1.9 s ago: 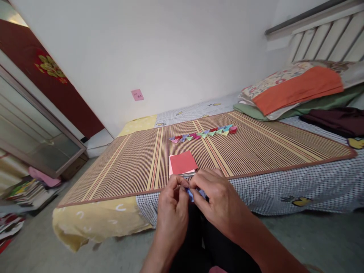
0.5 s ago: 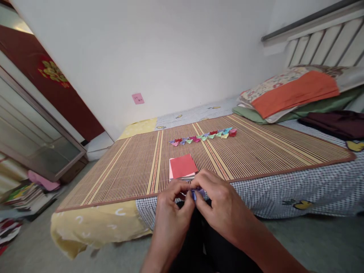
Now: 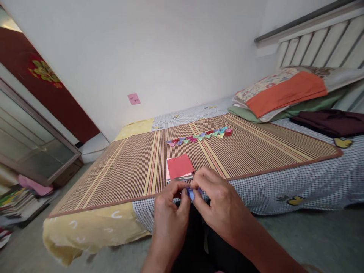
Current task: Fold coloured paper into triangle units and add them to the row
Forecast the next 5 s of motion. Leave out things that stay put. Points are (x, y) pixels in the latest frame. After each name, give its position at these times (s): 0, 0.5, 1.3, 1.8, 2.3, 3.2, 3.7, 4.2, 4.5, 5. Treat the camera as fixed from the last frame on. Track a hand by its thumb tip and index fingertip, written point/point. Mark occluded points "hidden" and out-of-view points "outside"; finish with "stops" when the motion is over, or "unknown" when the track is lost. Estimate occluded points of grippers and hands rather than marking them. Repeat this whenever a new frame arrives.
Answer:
blue folded paper triangle: (192, 194) (197, 197) (199, 189) (194, 193) (194, 190) (192, 193) (191, 191) (193, 194) stops
left hand: (188, 188)/(195, 188) (195, 193)/(202, 194) (192, 189)/(199, 191) (196, 195)/(197, 190) (188, 190)/(196, 188) (189, 192)/(198, 187) (191, 192)/(195, 179) (193, 193)/(197, 179) (194, 193)/(197, 181) (193, 193)/(186, 169)
right hand: (198, 188)/(196, 196) (203, 190)/(199, 198) (208, 190)/(207, 197) (203, 194)/(201, 201) (202, 194)/(201, 203) (200, 188)/(202, 194) (198, 190)/(197, 193) (198, 193)/(194, 197) (200, 195)/(192, 199) (198, 194)/(201, 203)

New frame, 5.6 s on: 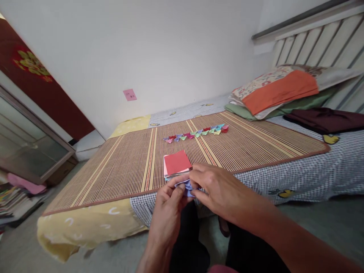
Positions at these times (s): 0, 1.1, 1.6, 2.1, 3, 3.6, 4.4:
blue folded paper triangle: (188, 188) (190, 186) (186, 184) (191, 188) (189, 191) (186, 160) (180, 145)
left hand: (188, 181)/(192, 176) (190, 182)/(193, 176) (186, 179)/(188, 172) (192, 181)/(194, 177) (190, 183)/(192, 177) (187, 149)/(189, 151) (181, 143)/(180, 142)
right hand: (196, 185)/(194, 190) (192, 190)/(188, 189) (194, 184)/(195, 192) (197, 186)/(197, 187) (194, 186)/(191, 191) (185, 159)/(184, 159) (184, 146)/(183, 146)

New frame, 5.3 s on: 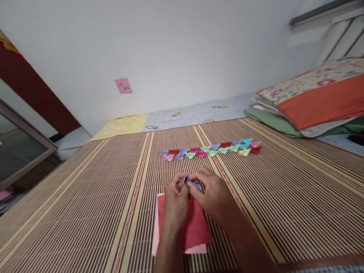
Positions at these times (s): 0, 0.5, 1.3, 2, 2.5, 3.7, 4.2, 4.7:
blue folded paper triangle: (192, 184) (187, 184) (187, 195) (189, 185) (188, 185) (192, 185) (196, 183) (199, 181)
left hand: (193, 182)/(192, 177) (187, 179)/(188, 177) (184, 191)/(189, 194) (185, 186)/(189, 191) (186, 184)/(191, 189) (188, 184)/(192, 187) (192, 184)/(198, 186) (196, 184)/(202, 184)
right hand: (192, 183)/(189, 183) (192, 185)/(190, 190) (189, 189)/(189, 193) (194, 186)/(188, 184) (194, 183)/(191, 188) (198, 182)/(194, 185) (201, 183)/(197, 185) (203, 181)/(199, 183)

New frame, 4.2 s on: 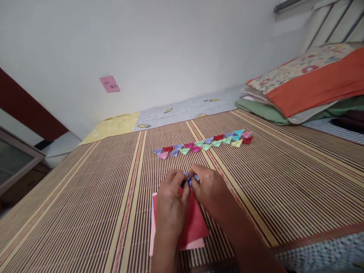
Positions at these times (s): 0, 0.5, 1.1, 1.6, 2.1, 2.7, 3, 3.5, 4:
blue folded paper triangle: (190, 179) (193, 177) (190, 180) (185, 179) (181, 184) (184, 182) (179, 186) (182, 186) (181, 180)
left hand: (186, 181)/(192, 182) (189, 180)/(195, 180) (185, 180)/(191, 180) (184, 177)/(184, 175) (180, 179)/(184, 177) (178, 174)/(177, 171) (182, 180)/(182, 180) (178, 175)/(178, 173) (171, 170)/(182, 166)
right hand: (195, 179)/(191, 181) (197, 176)/(193, 179) (194, 176)/(191, 182) (189, 177)/(189, 182) (184, 181)/(182, 185) (186, 179)/(185, 183) (182, 184)/(181, 188) (183, 183)/(182, 186) (183, 182)/(181, 179)

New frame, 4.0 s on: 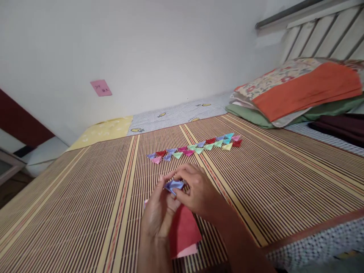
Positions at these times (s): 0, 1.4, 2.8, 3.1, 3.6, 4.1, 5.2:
blue folded paper triangle: (175, 186) (218, 150) hidden (216, 151) stops
red paper sheet: (181, 229) (181, 229) (181, 229) (181, 229) (181, 229) (181, 229) (162, 225)
left hand: (164, 176)/(175, 171) (155, 177)/(161, 172) (154, 178)/(159, 174) (154, 179)/(159, 173) (151, 180)/(155, 174) (139, 182)/(143, 176) (113, 190)/(116, 184)
right hand: (176, 187)/(174, 184) (219, 143)/(221, 140) unknown

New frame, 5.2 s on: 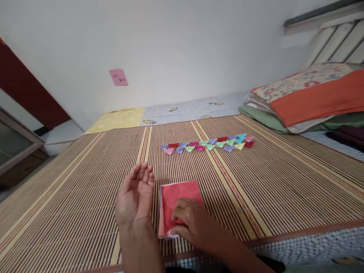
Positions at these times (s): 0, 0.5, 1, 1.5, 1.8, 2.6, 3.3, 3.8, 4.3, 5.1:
red paper sheet: (180, 202) (200, 166) (198, 169) (196, 167) (197, 164) (185, 158) (188, 158) (181, 159) (184, 152) (183, 154)
left hand: (137, 168)/(140, 164) (153, 160)/(162, 159) (187, 170)/(185, 162) (180, 167)/(181, 163) (170, 169)/(173, 161) (175, 161)/(177, 169) (173, 162)/(176, 171) (180, 164)/(177, 176) (184, 161)/(187, 163) (189, 164)/(190, 168)
right hand: (171, 232)/(176, 229) (208, 156)/(210, 163) (211, 150)/(209, 156) (204, 160)/(201, 159) (207, 158)/(206, 158) (190, 163)/(192, 170) (200, 155)/(202, 160) (204, 165)/(192, 158) (196, 160)/(197, 166) (195, 161)/(200, 167)

